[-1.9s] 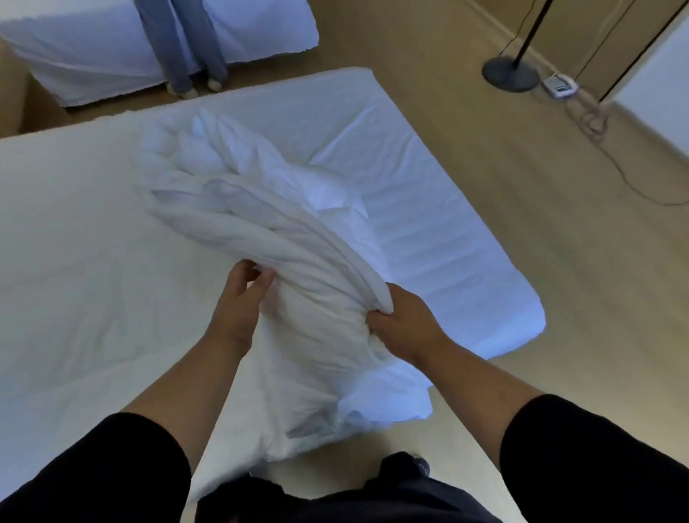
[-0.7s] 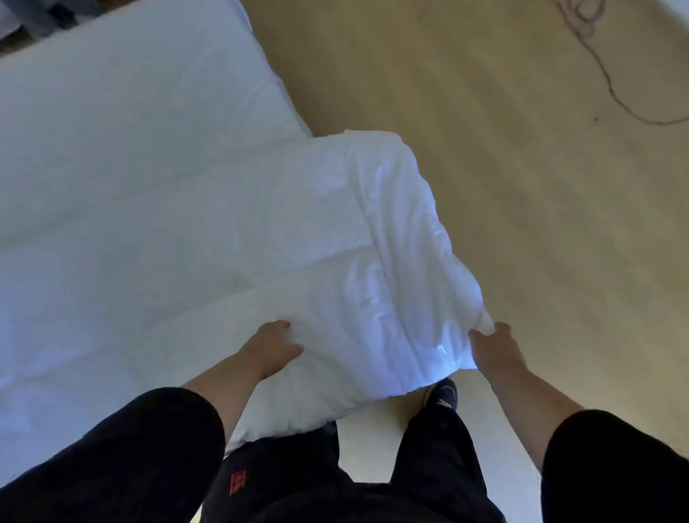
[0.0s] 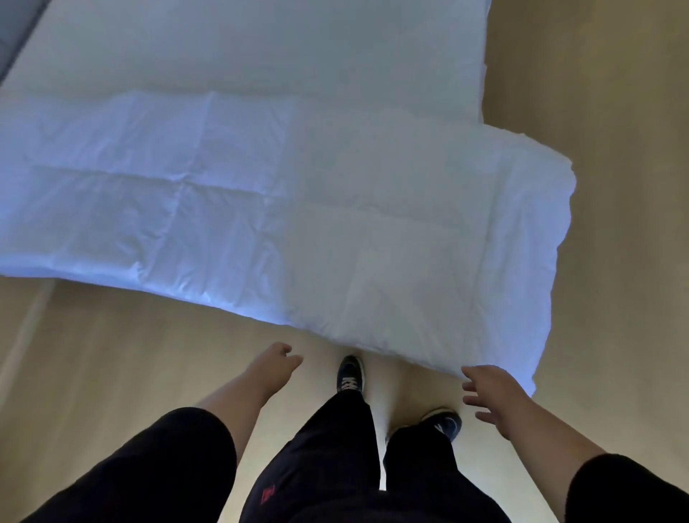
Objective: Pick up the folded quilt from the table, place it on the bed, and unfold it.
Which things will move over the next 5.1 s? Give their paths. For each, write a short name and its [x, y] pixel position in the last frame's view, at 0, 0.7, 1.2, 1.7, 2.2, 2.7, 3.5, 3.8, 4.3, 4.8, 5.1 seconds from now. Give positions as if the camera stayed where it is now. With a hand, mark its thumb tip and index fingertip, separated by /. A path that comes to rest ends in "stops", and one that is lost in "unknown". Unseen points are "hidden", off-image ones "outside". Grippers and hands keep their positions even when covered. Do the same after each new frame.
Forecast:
white quilt: [274, 210] [288, 208] [263, 166] [285, 208] [285, 208] [285, 208] [285, 208] [338, 231] [345, 239] [315, 191] [325, 121]
left hand: [301, 356]/[290, 348] [268, 288]/[273, 296] [204, 145]/[197, 156] [322, 267]/[314, 267] [326, 335]/[313, 333] [365, 382]/[361, 383] [439, 323]/[407, 342] [464, 321]/[441, 349] [467, 313]/[459, 327] [495, 166]/[487, 184] [499, 15]/[498, 42]
right hand: [463, 371]/[465, 375] [471, 355]/[476, 351] [545, 144]/[551, 156] [497, 222]/[512, 240] [467, 249]/[469, 244] [513, 314]/[512, 302] [532, 157]/[525, 148] [495, 155]/[483, 139] [495, 147]/[486, 147] [447, 5]/[434, 6] outside

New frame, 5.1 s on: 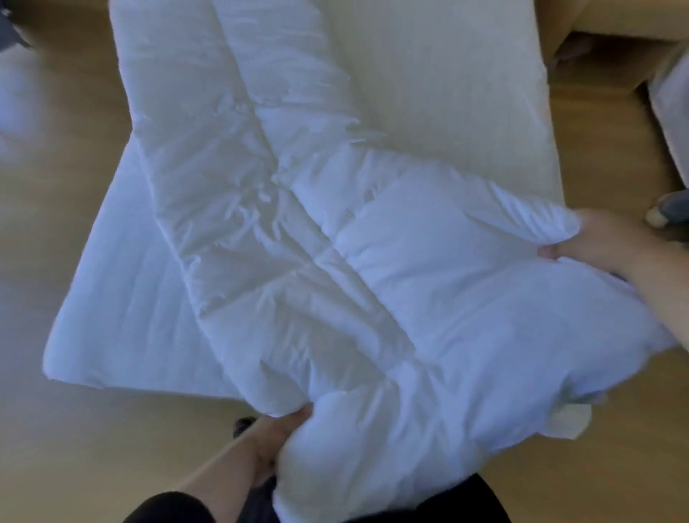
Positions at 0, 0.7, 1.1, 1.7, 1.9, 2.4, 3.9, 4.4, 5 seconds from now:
white quilt: [312, 221] [373, 197] [373, 197] [355, 179] [343, 196] [306, 268] [499, 346] [546, 345] outside
left hand: [319, 414]/[318, 417] [286, 326]/[283, 336] [211, 210]/[216, 224] [205, 176]/[201, 172] [200, 237]/[197, 232] [197, 404]/[202, 404] outside/[567, 488] [540, 420]/[542, 405] [672, 452]/[674, 435]
right hand: [540, 258]/[542, 244] [383, 350]/[395, 324] [265, 287]/[295, 238] [306, 301]/[302, 282] [338, 338]/[333, 321] [358, 427]/[377, 424] outside unknown

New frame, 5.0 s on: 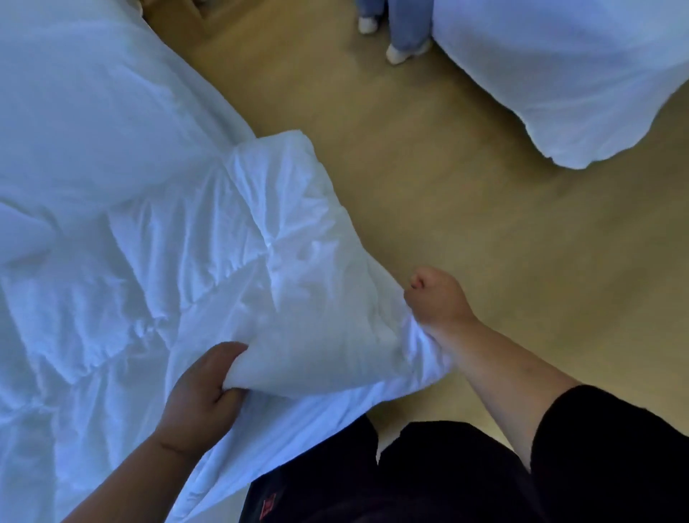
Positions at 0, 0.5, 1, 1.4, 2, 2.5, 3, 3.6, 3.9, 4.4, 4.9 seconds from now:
white quilt: [151, 334] [115, 349] [51, 364] [17, 329] [5, 242] outside outside outside outside stops
left hand: [238, 383]/[256, 354] [279, 372]/[284, 365] [226, 338]/[180, 365] [89, 280]/[140, 314] outside/[22, 147] outside outside outside outside [56, 4]/[73, 33] outside/[150, 16]
right hand: [419, 295]/[427, 294] [386, 353]/[341, 265] [302, 206]/[290, 204] [221, 112]/[216, 104] outside outside outside outside outside outside outside/[22, 33]

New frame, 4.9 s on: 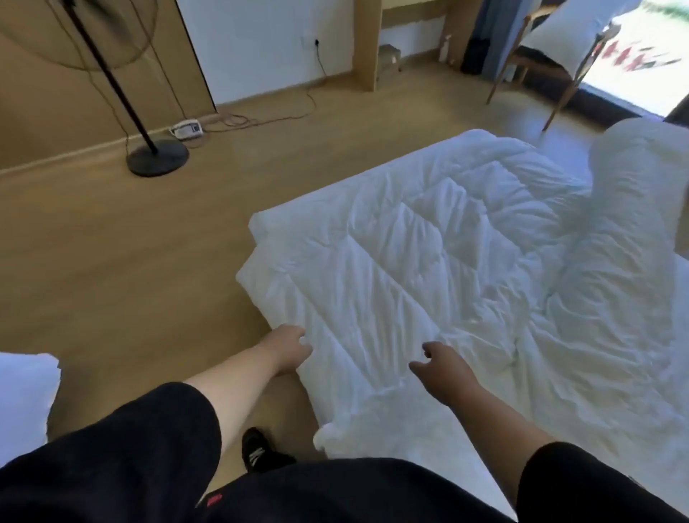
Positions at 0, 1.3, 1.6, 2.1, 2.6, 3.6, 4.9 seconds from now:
white quilt: [506, 302] [375, 229] [361, 198] [503, 232] [503, 232] [503, 232] [506, 240]
left hand: [308, 346]/[304, 339] [250, 240]/[243, 242] [220, 195]/[215, 200] [174, 123]/[184, 128] [238, 63]/[244, 68] [393, 47]/[395, 53] [504, 144]/[518, 151]
right hand: [411, 361]/[426, 343] [274, 228]/[275, 230] [253, 189]/[253, 190] [219, 134]/[232, 132] [281, 74]/[296, 75] [419, 57]/[431, 64] [485, 151]/[489, 157]

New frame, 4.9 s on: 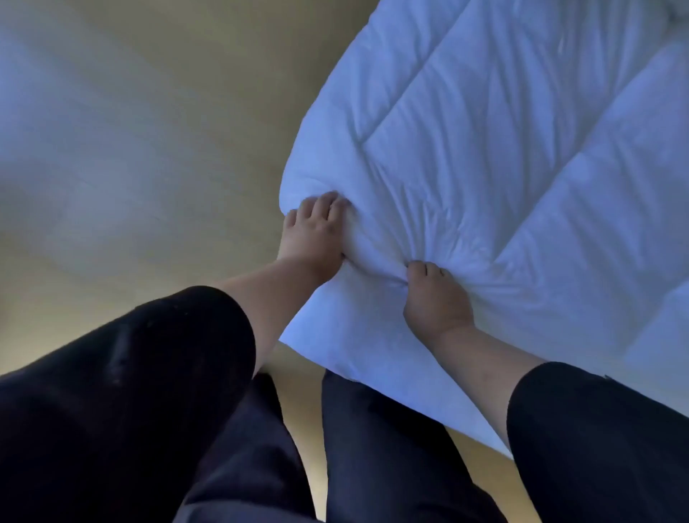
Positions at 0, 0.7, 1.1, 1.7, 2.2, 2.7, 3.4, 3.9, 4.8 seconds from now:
white quilt: [549, 162] [592, 170] outside outside outside outside outside [643, 70] outside
left hand: [332, 243]/[340, 199] [260, 361]/[276, 346] [122, 359]/[142, 333] outside outside outside outside outside unknown
right hand: [419, 287]/[414, 267] [397, 422]/[388, 409] [331, 373]/[339, 340] outside outside outside outside outside outside

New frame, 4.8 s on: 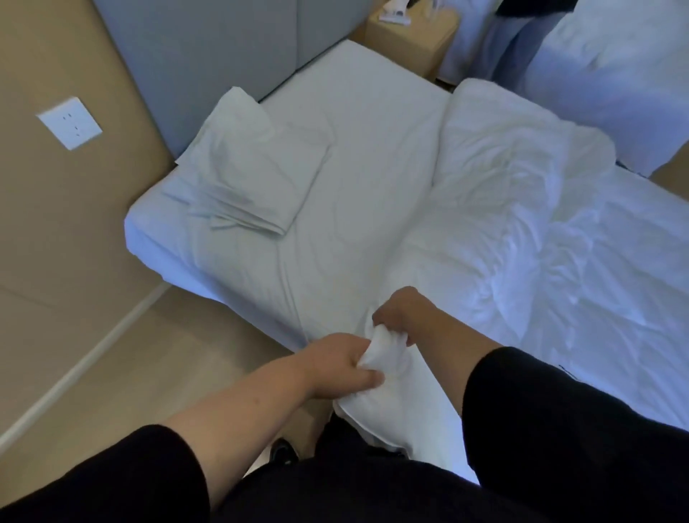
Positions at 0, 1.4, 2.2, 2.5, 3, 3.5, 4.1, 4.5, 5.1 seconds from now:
white quilt: [549, 259] [497, 261] [515, 260] [515, 260] [515, 260] [515, 260] [515, 260] [525, 239] [518, 197]
left hand: [383, 377]/[380, 372] [295, 199]/[285, 203] [366, 327]/[359, 327] [387, 320]/[381, 322] [289, 217]/[285, 224] [262, 199]/[260, 205] [332, 184]/[338, 182] [374, 176]/[376, 162] [368, 184]/[375, 169]
right hand: [373, 320]/[390, 320] [286, 238]/[307, 237] [427, 429]/[442, 437] [437, 406]/[451, 412] [357, 237]/[369, 227] [322, 218]/[338, 213] [352, 176]/[357, 170] [414, 205]/[420, 209] [439, 151]/[438, 152]

